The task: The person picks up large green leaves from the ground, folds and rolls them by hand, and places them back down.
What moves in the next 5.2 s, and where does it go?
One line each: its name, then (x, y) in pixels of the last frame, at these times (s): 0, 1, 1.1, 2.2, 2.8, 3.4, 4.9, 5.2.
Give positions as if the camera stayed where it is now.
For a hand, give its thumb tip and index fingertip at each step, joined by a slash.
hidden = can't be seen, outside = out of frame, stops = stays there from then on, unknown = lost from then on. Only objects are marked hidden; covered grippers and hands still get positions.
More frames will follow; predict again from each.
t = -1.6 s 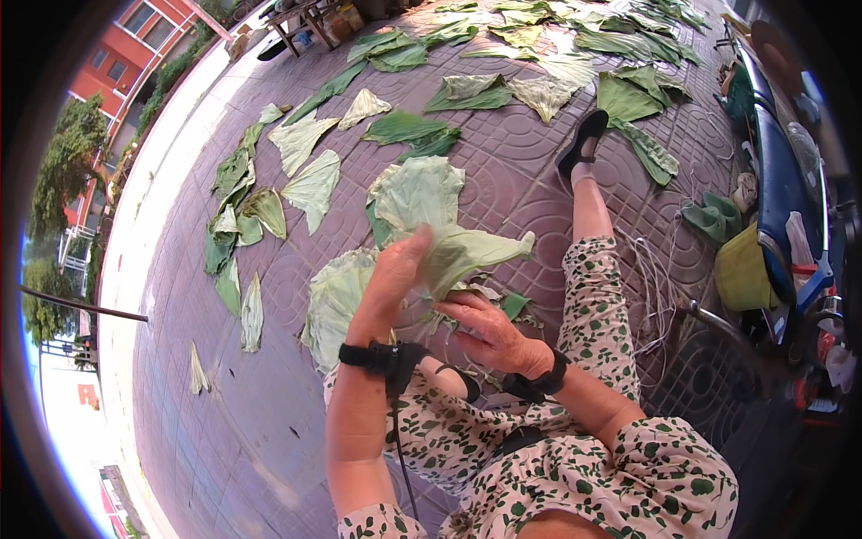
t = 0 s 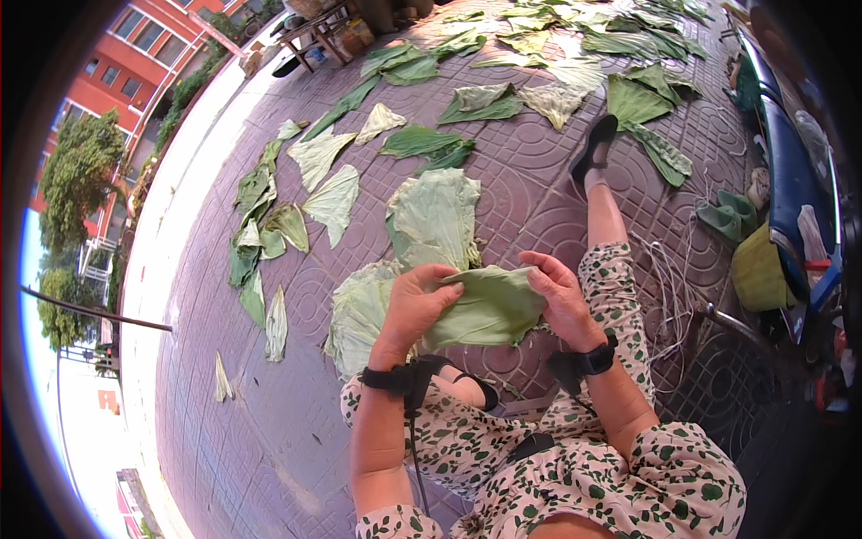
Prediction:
light green folded leaf: (485, 306) (527, 292) (527, 293) (512, 304) (467, 306) (475, 304) (541, 273) (523, 269)
left hand: (459, 286)/(459, 276) (497, 291)/(487, 294) (498, 291)/(488, 294) (495, 296)/(492, 302) (452, 278)/(456, 280) (450, 281)/(455, 281) (527, 295)/(531, 286) (500, 285)/(502, 288)
right hand: (534, 272)/(523, 259) (573, 247)/(561, 252) (573, 246)/(561, 252) (594, 245)/(583, 248) (545, 273)/(533, 280) (528, 281)/(519, 287) (534, 280)/(514, 282) (533, 290)/(523, 284)

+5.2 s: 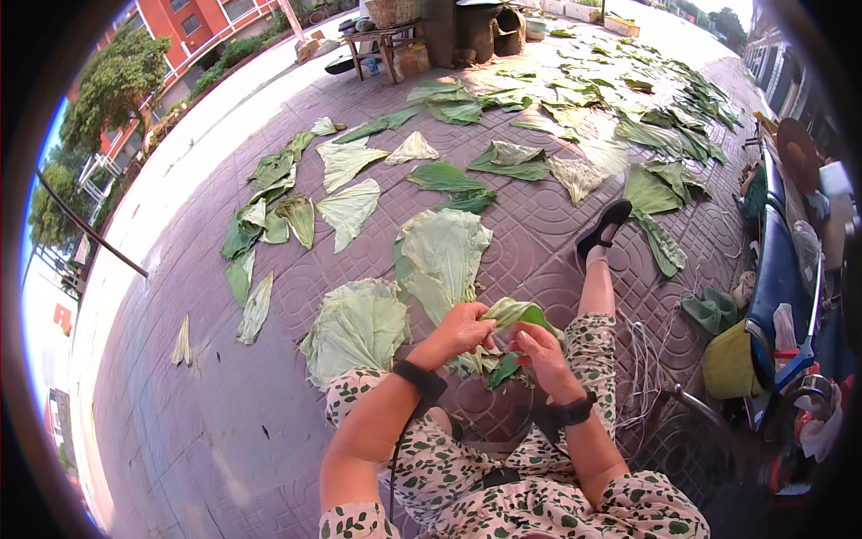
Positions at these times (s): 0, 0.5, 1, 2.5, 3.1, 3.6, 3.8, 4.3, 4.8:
light green folded leaf: (519, 315) (350, 212) (359, 344) (394, 319) stops
left hand: (497, 323)/(497, 327) (338, 252)/(344, 255) (373, 392)/(375, 394) unknown
right hand: (525, 334)/(515, 329) (595, 353)/(592, 349) (584, 349)/(580, 345) (573, 356)/(569, 348) (570, 358)/(568, 351) (569, 358)/(568, 351) (570, 358)/(568, 352) (567, 359)/(566, 351) (491, 362)/(489, 358)

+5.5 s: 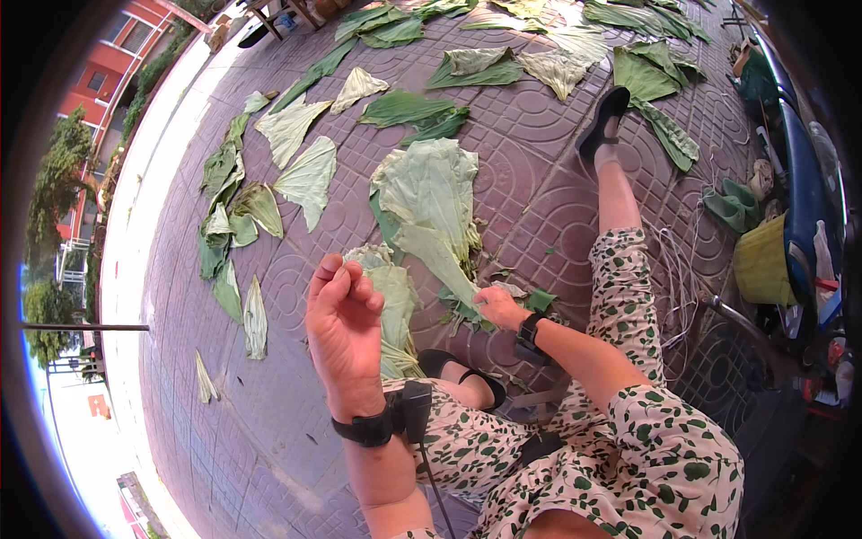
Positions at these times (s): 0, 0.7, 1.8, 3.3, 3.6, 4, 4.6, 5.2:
long yellow-green leaf: (436, 261) (441, 218) (506, 283) (540, 331) (545, 330) (552, 328) (456, 268) (539, 285)
left hand: (339, 275)/(334, 260) (402, 258)/(415, 246) (482, 302)/(482, 299) (505, 332)/(500, 331) (508, 330)/(503, 331) (519, 326)/(511, 329) (435, 278)/(444, 264) (481, 310)/(461, 274)
right hand: (485, 308)/(478, 299) (474, 332)/(475, 327) (568, 267)/(558, 263) (577, 268)/(566, 274) (577, 262)/(571, 269) (620, 236)/(620, 249) (494, 367)/(477, 344) (542, 301)/(531, 290)

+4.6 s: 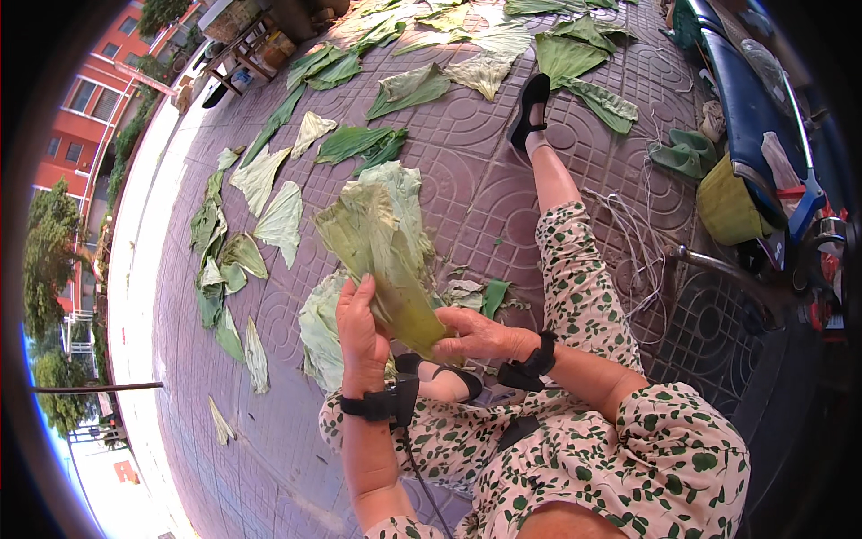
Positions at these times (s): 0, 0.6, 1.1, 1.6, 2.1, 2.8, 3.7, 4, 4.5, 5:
long yellow-green leaf: (384, 267) (474, 271) (358, 277) (356, 331) (343, 324) stops
bunch of pale green leaves: (400, 195) (400, 195) (400, 195) (400, 195) (400, 195) (339, 223) (398, 245) (410, 250) (436, 231) (438, 232)
left hand: (367, 278)/(374, 265) (403, 297)/(384, 269) (473, 343)/(464, 311) (462, 353)/(453, 317) (446, 370)/(437, 332) (439, 352)/(426, 315) (447, 316)/(433, 306) (473, 308)/(457, 300) (457, 314)/(449, 309) (479, 315)/(475, 314)
right hand: (436, 350)/(422, 332) (486, 287)/(475, 278) (389, 311)/(378, 299) (381, 359)/(380, 345) (425, 267)/(429, 233) (463, 265)/(463, 232) (484, 254)/(479, 250) (509, 258)/(502, 254) (515, 278)/(513, 252) (512, 282)/(507, 276)

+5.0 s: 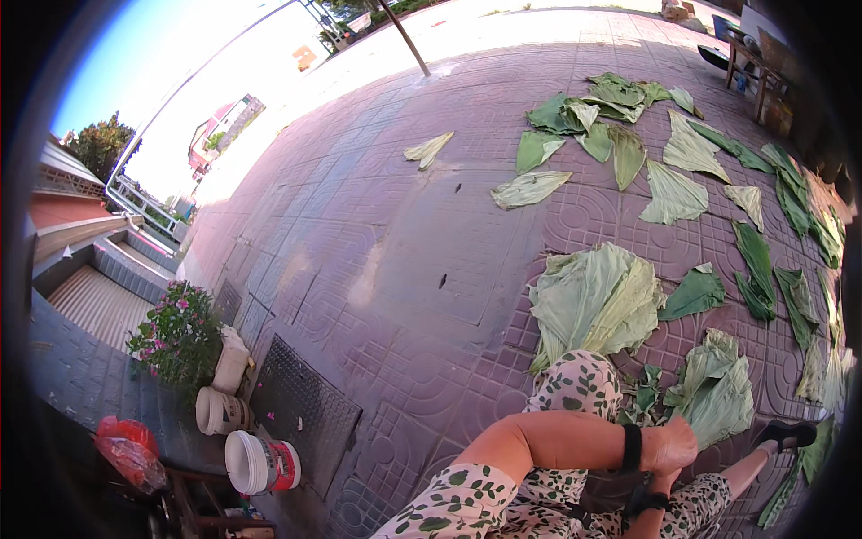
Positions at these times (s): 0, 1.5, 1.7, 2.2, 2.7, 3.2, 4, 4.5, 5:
dark green triangular leaf: (694, 292) (694, 292) (694, 292) (709, 317) (710, 337) (742, 453) (741, 395) (745, 413) (750, 421)
left hand: (669, 463)/(669, 459) (652, 466)/(663, 462) (652, 459)/(663, 456) (647, 455)/(658, 451) (662, 459)/(676, 443) (699, 449)/(717, 410) (725, 339)/(730, 348) (719, 345)/(729, 356) unknown
right hand: (659, 453)/(663, 446) (663, 353)/(673, 342) (660, 345)/(669, 329) (664, 344)/(664, 336) (707, 367)/(707, 365) (742, 445)/(742, 439) (683, 447)/(684, 429) (701, 451)/(695, 431) (701, 458)/(694, 446)

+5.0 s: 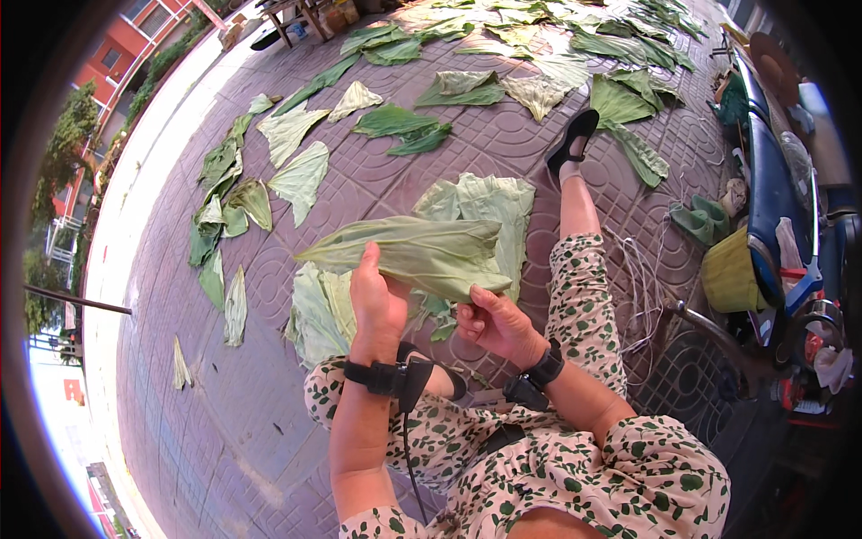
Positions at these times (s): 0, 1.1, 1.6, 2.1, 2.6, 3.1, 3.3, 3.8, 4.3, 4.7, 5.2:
dark green triangular leaf: (418, 253) (385, 266) (370, 263) (362, 261) (360, 255) (377, 274) (352, 292) (365, 302) (382, 301) (397, 299) (402, 301)
right hand: (482, 293)/(465, 297) (453, 321)/(457, 336) (451, 333)/(460, 347) (452, 332)/(460, 346) (475, 299)/(455, 293) (461, 311)/(466, 320) (447, 332)/(457, 342) (466, 320)/(463, 333) (477, 313)/(446, 319) (481, 295)/(474, 305) (488, 287)/(484, 303)

